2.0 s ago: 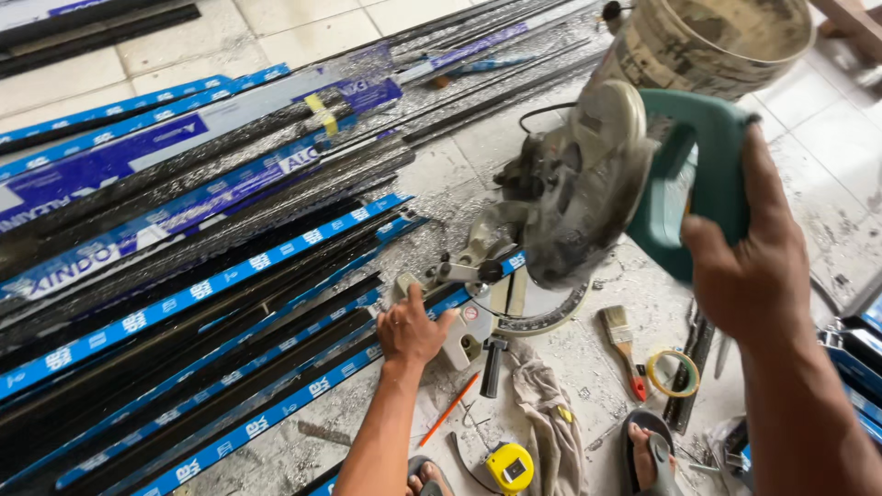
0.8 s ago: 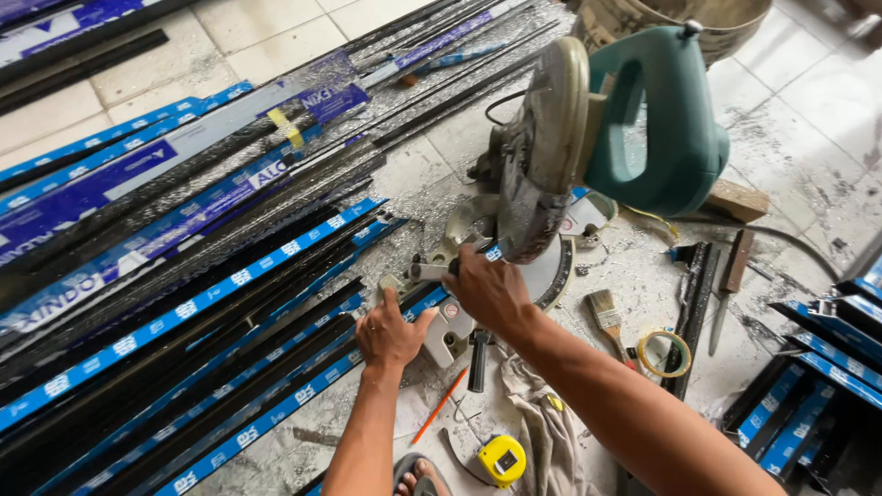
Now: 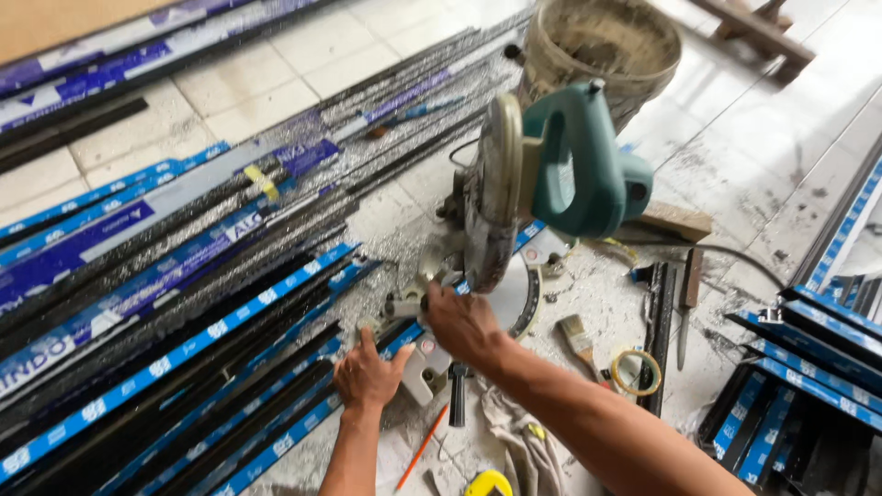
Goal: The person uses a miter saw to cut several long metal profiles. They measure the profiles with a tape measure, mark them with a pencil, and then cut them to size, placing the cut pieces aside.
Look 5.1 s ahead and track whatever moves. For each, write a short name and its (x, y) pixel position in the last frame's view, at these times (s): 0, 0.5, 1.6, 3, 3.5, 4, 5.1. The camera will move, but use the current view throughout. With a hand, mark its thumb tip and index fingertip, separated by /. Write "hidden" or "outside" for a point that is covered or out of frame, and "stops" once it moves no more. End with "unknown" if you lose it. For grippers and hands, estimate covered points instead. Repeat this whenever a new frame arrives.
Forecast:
teal miter saw: (531, 200) (521, 200) (508, 265) (513, 267) (509, 276) (509, 278) (528, 225)
long black profile with blue film: (320, 411) (300, 429) (318, 409) (334, 398) (332, 400) (326, 402) (336, 397)
right hand: (428, 304)/(424, 278) (554, 165)/(593, 63) (527, 340)/(557, 274) (524, 348)/(548, 288) (514, 360)/(538, 309) (510, 357)/(536, 318) (561, 239)/(580, 128)

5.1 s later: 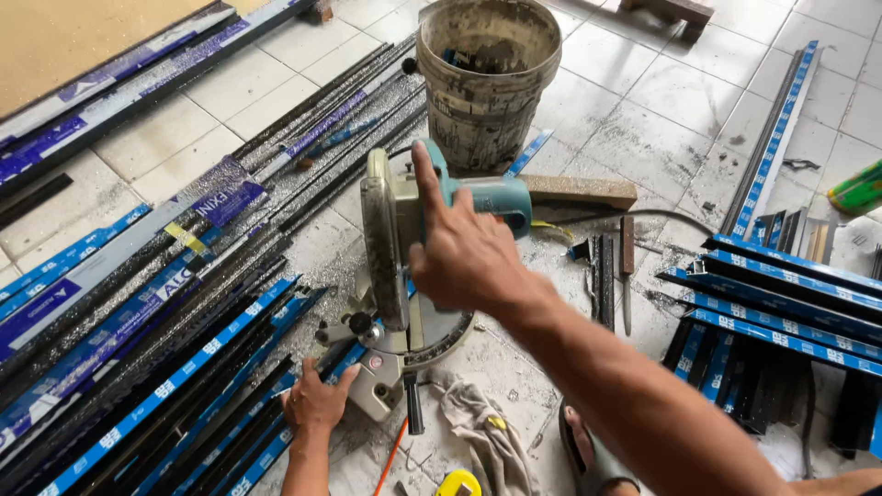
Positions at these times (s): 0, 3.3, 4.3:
teal miter saw: (413, 234) (409, 202) (409, 202)
long black profile with blue film: (289, 433) (307, 406) outside
shorter black profile with blue film: (513, 171) (783, 298) hidden
left hand: (355, 366)/(310, 357) (274, 458)/(249, 453) (247, 486)/(230, 493)
right hand: (420, 246)/(416, 140) (718, 291)/(729, 287) (357, 369)/(352, 376)

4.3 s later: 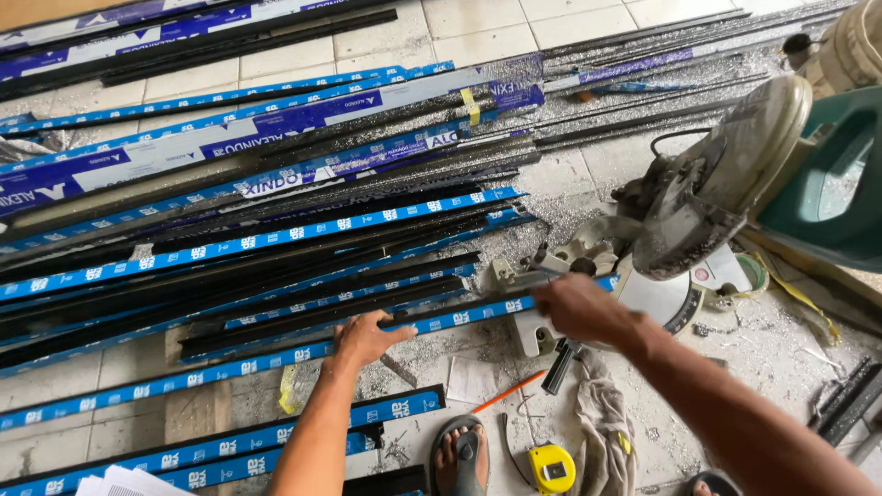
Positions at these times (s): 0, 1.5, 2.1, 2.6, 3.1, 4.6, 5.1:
long black profile with blue film: (303, 354) (360, 354) (354, 353) (389, 323) (417, 317) (428, 316) (410, 318)
left hand: (412, 330)/(391, 324) (424, 345)/(402, 354) (431, 354)/(402, 335) (475, 322)/(460, 286) (514, 312)/(503, 281) (525, 308)/(506, 282) (524, 307)/(504, 278)
right hand: (548, 309)/(536, 310) (441, 297)/(439, 293) (444, 340)/(452, 321) (512, 316)/(523, 298) (543, 309)/(542, 301) (560, 299)/(602, 268) (581, 296)/(573, 255)

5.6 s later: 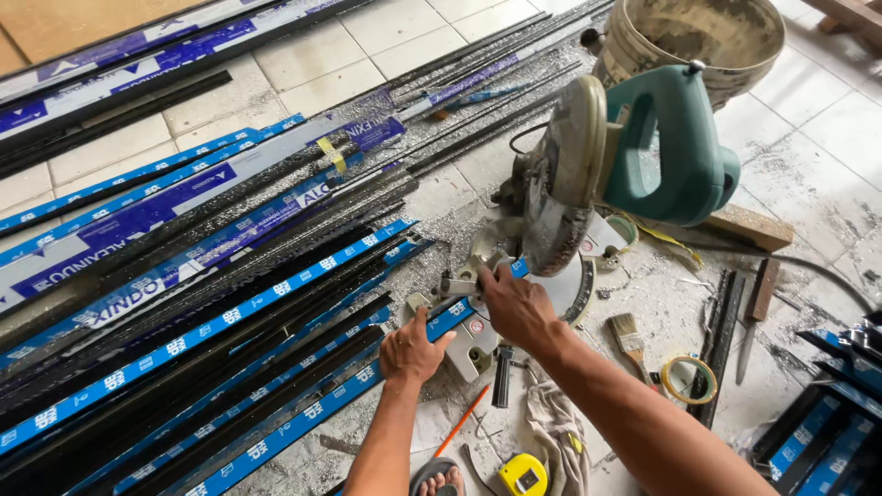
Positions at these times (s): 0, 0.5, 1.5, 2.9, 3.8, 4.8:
teal miter saw: (595, 179) (595, 179) (582, 208) (563, 252) (571, 264) (574, 265)
long black profile with blue film: (345, 389) (337, 395) (326, 401) (214, 482) (342, 386) (378, 360)
left hand: (452, 335)/(424, 312) (452, 333)/(425, 313) (446, 332)/(421, 315) (435, 344)/(415, 316) stops
right hand: (485, 300)/(487, 284) (483, 299)/(490, 284) (632, 212)/(680, 101) (583, 329)/(622, 263) (576, 331)/(618, 270) (577, 346)/(605, 305)

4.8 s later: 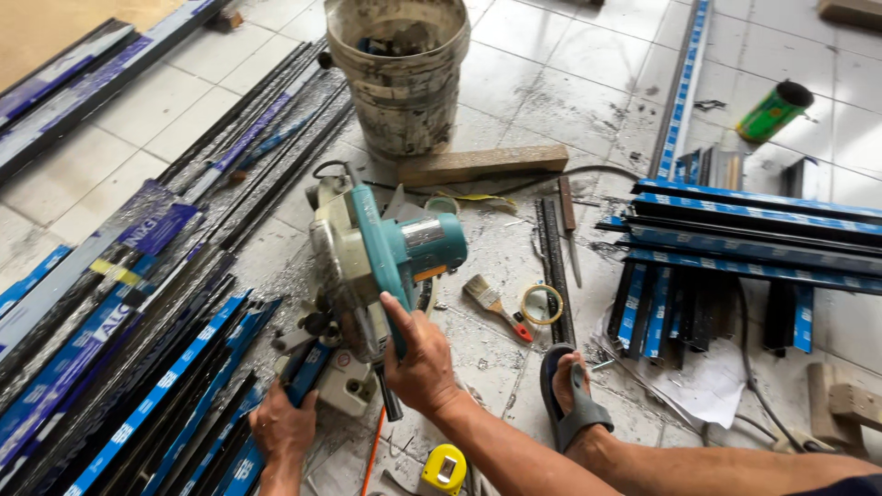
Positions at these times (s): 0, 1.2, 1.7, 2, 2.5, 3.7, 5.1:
teal miter saw: (369, 269) (363, 279) (326, 225) (338, 199) (338, 199) (338, 220) (382, 253)
long black profile with blue film: (262, 441) (250, 465) (247, 466) (239, 472) (253, 463) outside outside
small metal profile offcut: hidden hidden (334, 300) (381, 300) (440, 300) hidden hidden
right hand: (395, 339)/(387, 296) (387, 337)/(382, 296) (356, 169)/(370, 128) (373, 275)/(376, 263) (452, 311)/(474, 306) (314, 212)/(289, 134) (391, 342)/(382, 300)

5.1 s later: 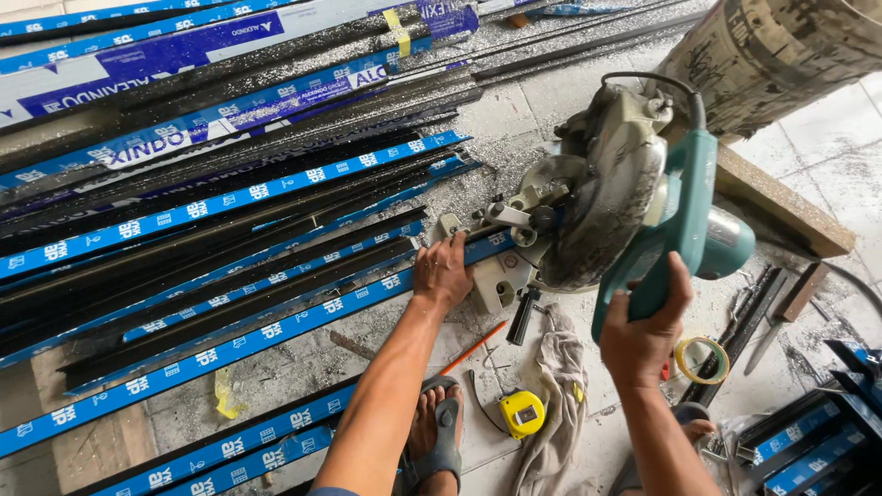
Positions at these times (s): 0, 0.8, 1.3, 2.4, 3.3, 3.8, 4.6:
teal miter saw: (641, 200) (698, 150) (701, 133) stops
long black profile with blue film: (269, 333) (354, 301) (353, 304) (408, 318) (373, 334) (427, 302) (403, 314)
left hand: (472, 269)/(462, 240) (479, 267)/(465, 236) (481, 265)/(468, 236) (496, 299)/(471, 286) (454, 320)/(444, 301) (353, 346)/(342, 325) (355, 338)/(383, 291)
right hand: (627, 292)/(677, 254) (809, 152)/outside (543, 264)/(559, 230) (549, 297)/(531, 289) (509, 304)/(509, 273) (679, 221)/(682, 181) (526, 362)/(518, 358)

